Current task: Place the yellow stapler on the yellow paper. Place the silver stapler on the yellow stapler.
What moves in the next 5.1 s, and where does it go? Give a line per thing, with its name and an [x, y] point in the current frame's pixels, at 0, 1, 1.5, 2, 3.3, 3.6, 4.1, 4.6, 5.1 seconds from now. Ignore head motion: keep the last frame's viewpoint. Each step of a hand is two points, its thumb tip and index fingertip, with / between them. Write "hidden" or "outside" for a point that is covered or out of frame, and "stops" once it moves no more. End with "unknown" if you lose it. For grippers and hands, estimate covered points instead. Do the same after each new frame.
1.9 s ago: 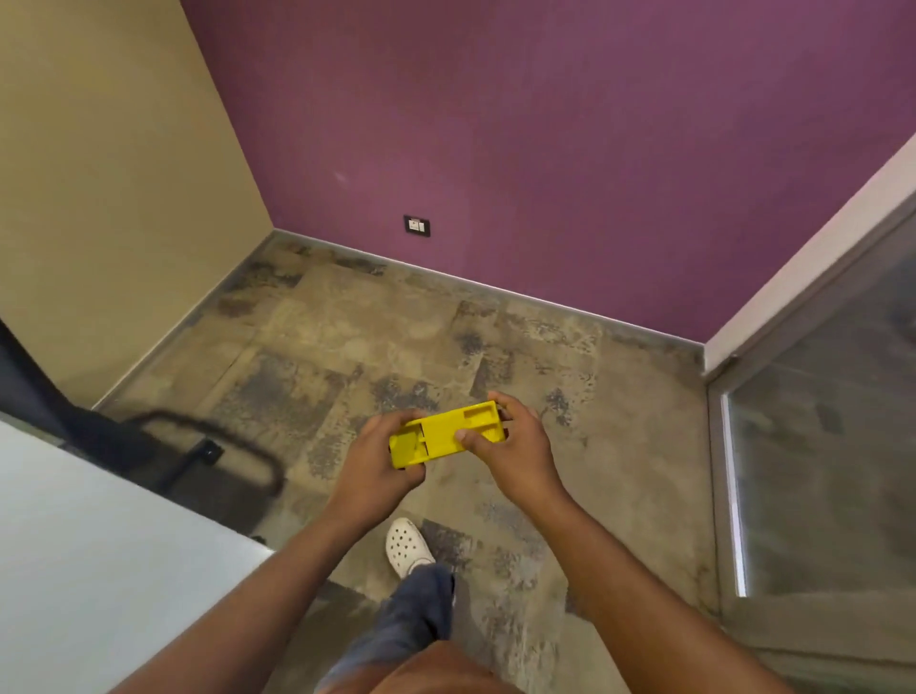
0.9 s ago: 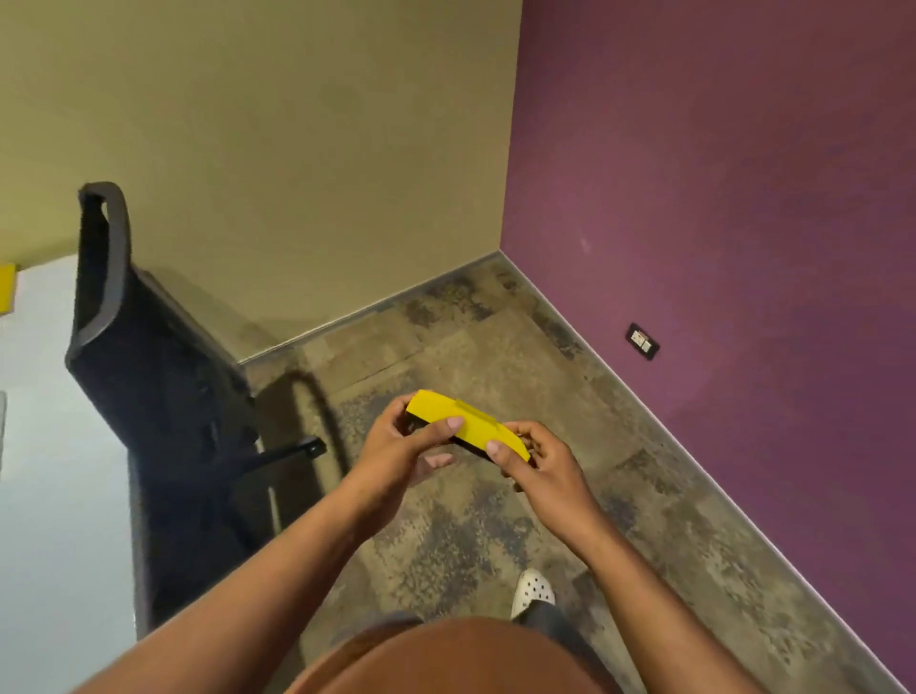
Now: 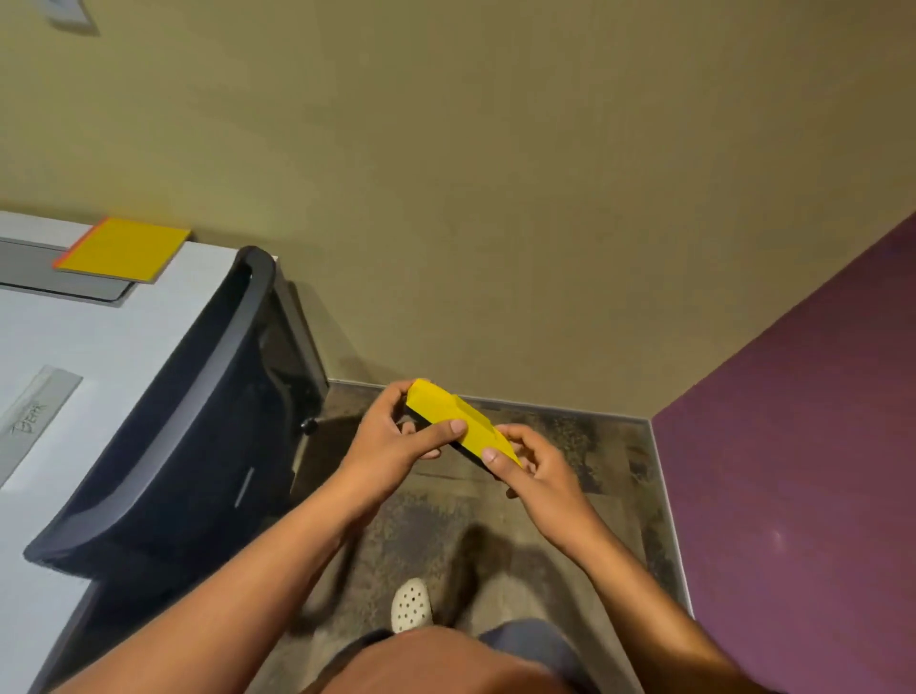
yellow stapler with black base: [464, 424] [237, 174] [140, 177] [126, 226] [55, 247] [65, 241] stops
left hand: [463, 429]/[437, 393] [247, 144]/[195, 116] [129, 135]/[82, 132] [78, 221]/[75, 229] [154, 266]/[120, 265] [153, 264]/[120, 265] [153, 259]/[109, 260] [103, 221]/[67, 225] [10, 207]/outside
right hand: [487, 452]/[486, 437] [283, 181]/[276, 174] [149, 164]/[141, 159] [105, 215]/[108, 200] [55, 249]/[15, 247] [70, 242]/[31, 241] [80, 242]/[16, 222] [118, 208]/[104, 193] [22, 192]/outside

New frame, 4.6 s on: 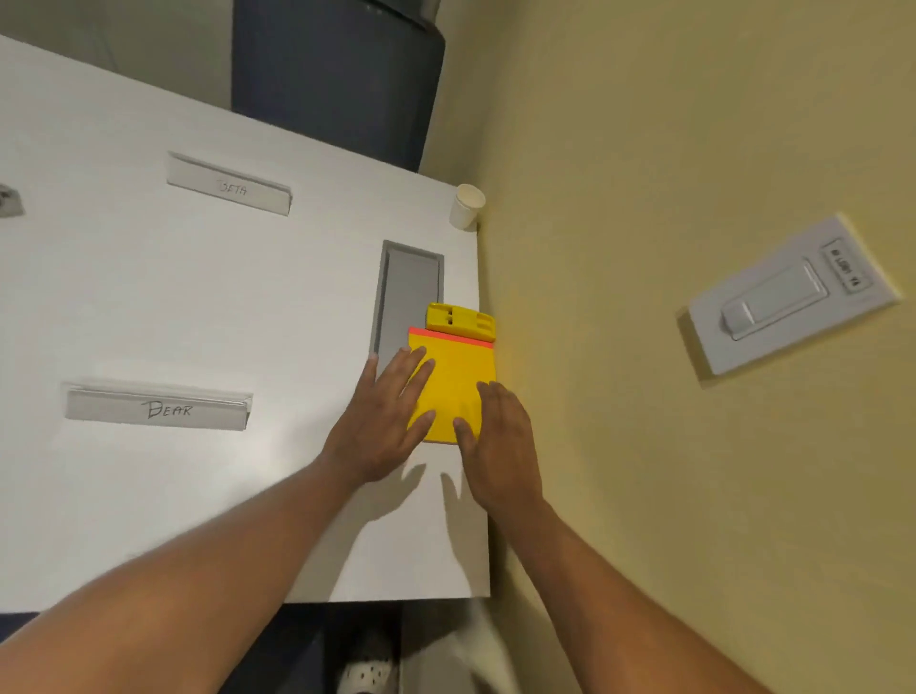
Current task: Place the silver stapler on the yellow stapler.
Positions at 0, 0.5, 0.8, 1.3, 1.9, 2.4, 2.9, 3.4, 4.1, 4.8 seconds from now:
left hand: [433, 408]/[425, 364] [290, 426]/[248, 335] outside unknown
right hand: [460, 418]/[482, 387] [325, 429]/[367, 359] outside unknown

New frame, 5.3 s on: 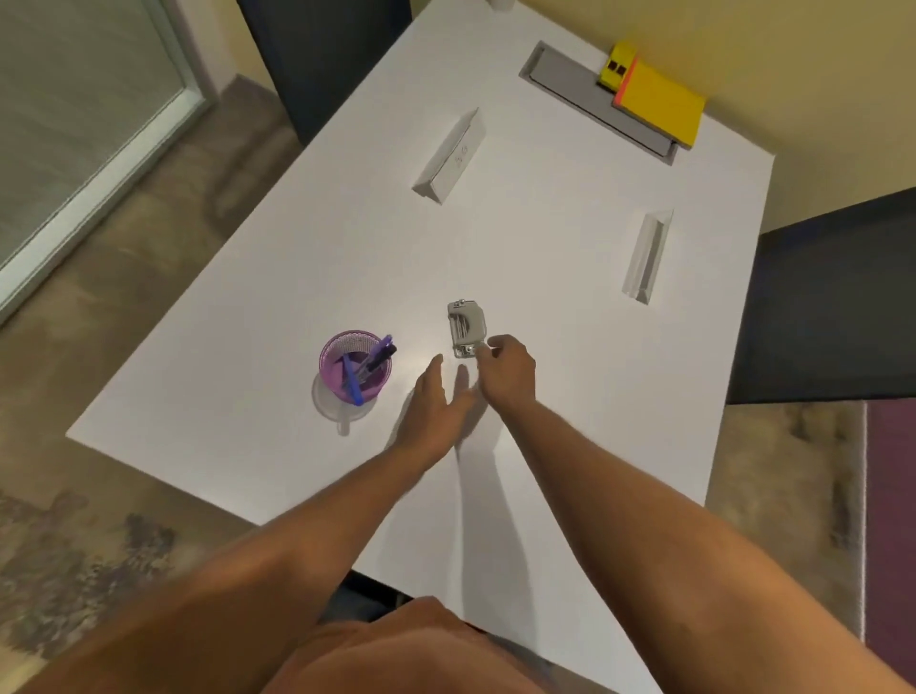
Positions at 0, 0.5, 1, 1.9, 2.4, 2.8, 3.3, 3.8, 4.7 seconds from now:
silver metal stapler (hole punch): [467, 328] [466, 327] [508, 380] outside outside outside outside outside outside
left hand: [478, 382]/[439, 354] [467, 359]/[441, 343] [517, 353]/[503, 352] outside outside outside outside outside outside
right hand: [482, 346]/[487, 346] [476, 326]/[477, 336] [530, 366]/[525, 383] outside outside outside outside outside outside

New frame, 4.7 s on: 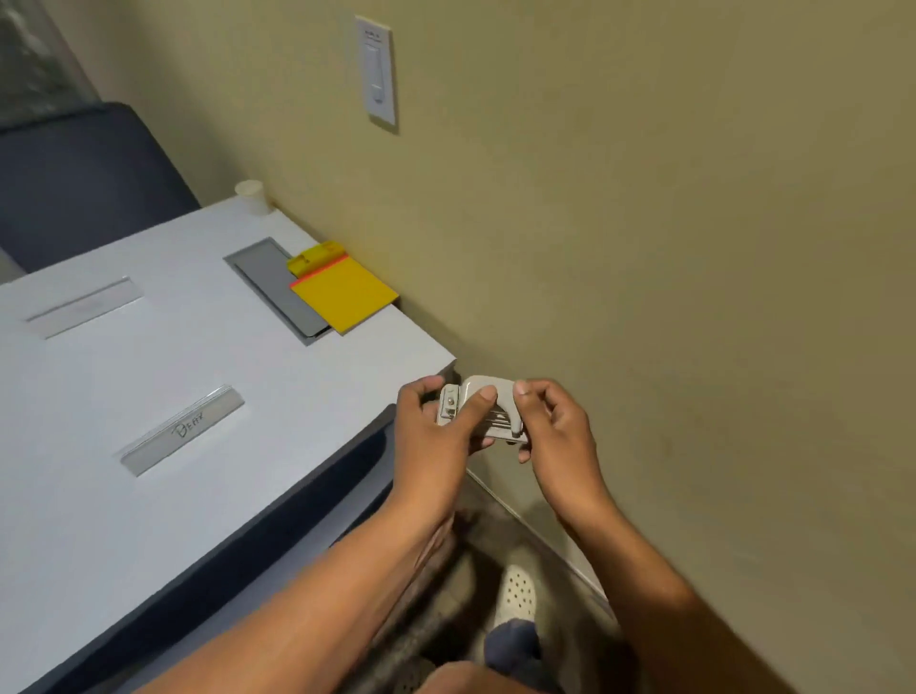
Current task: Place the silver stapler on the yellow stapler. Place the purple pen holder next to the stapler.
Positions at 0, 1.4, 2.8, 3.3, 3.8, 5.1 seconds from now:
silver metal stapler (hole punch): [484, 409] [326, 252] [297, 243] stops
left hand: [484, 389]/[447, 378] [310, 281]/[315, 286] [346, 318]/[319, 303] [346, 316]/[316, 300] [332, 301]/[304, 289] outside
right hand: [520, 383]/[509, 398] [327, 251]/[340, 253] [295, 242]/[308, 233] [284, 229]/[306, 228] [325, 278]/[329, 269] outside

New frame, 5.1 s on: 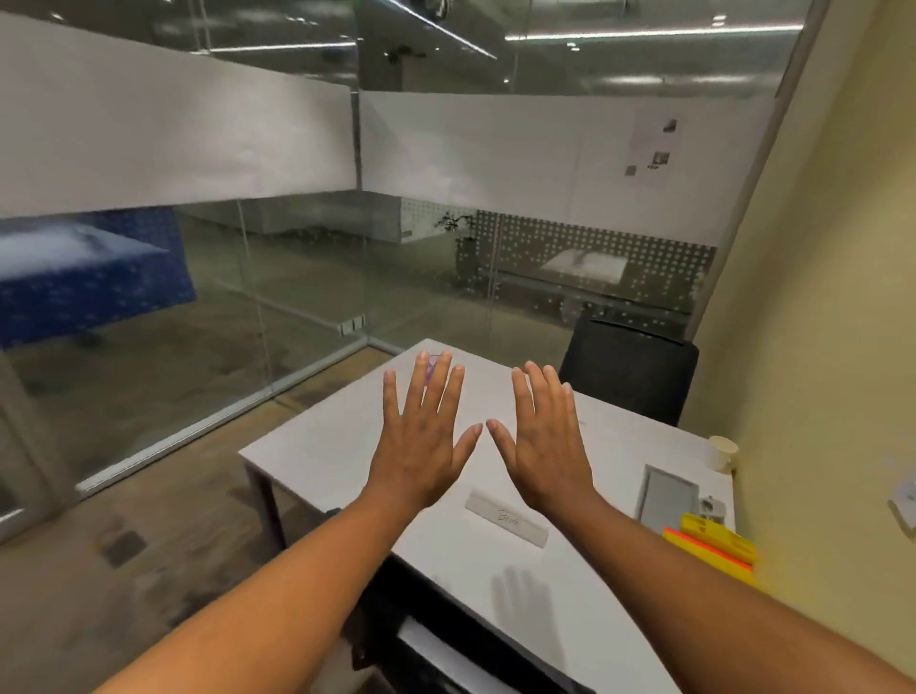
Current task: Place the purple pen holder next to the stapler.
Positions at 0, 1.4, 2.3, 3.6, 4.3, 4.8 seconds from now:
left hand: [479, 422]/[454, 364] outside [107, 308]/[98, 281] [310, 287]/[318, 274] [387, 295]/[405, 290] [410, 331]/[437, 326]
right hand: [491, 415]/[518, 372] outside/[2, 347] [121, 296]/[146, 277] [316, 287]/[334, 280] [382, 299]/[400, 301] [407, 355]/[410, 360]

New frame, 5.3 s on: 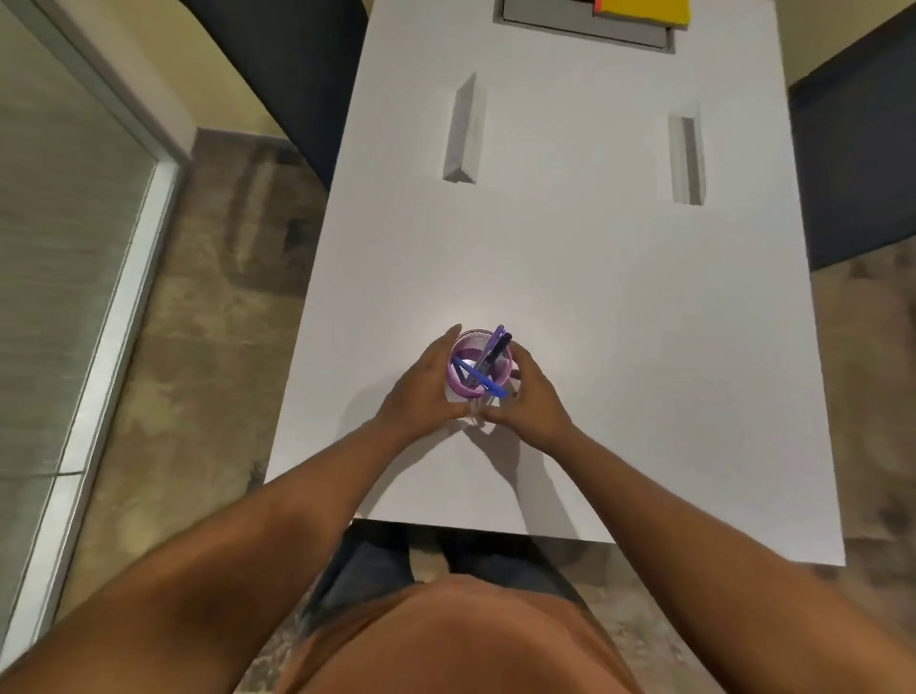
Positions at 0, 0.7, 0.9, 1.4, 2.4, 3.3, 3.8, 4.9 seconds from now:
purple mesh pen holder with pens: [479, 366] [391, 368] [300, 401] outside outside outside outside outside
left hand: [489, 408]/[456, 332] [422, 408]/[357, 328] [333, 441]/[236, 366] outside outside outside outside outside
right hand: [468, 411]/[495, 348] [386, 417]/[389, 335] [292, 460]/[280, 363] outside outside outside outside outside

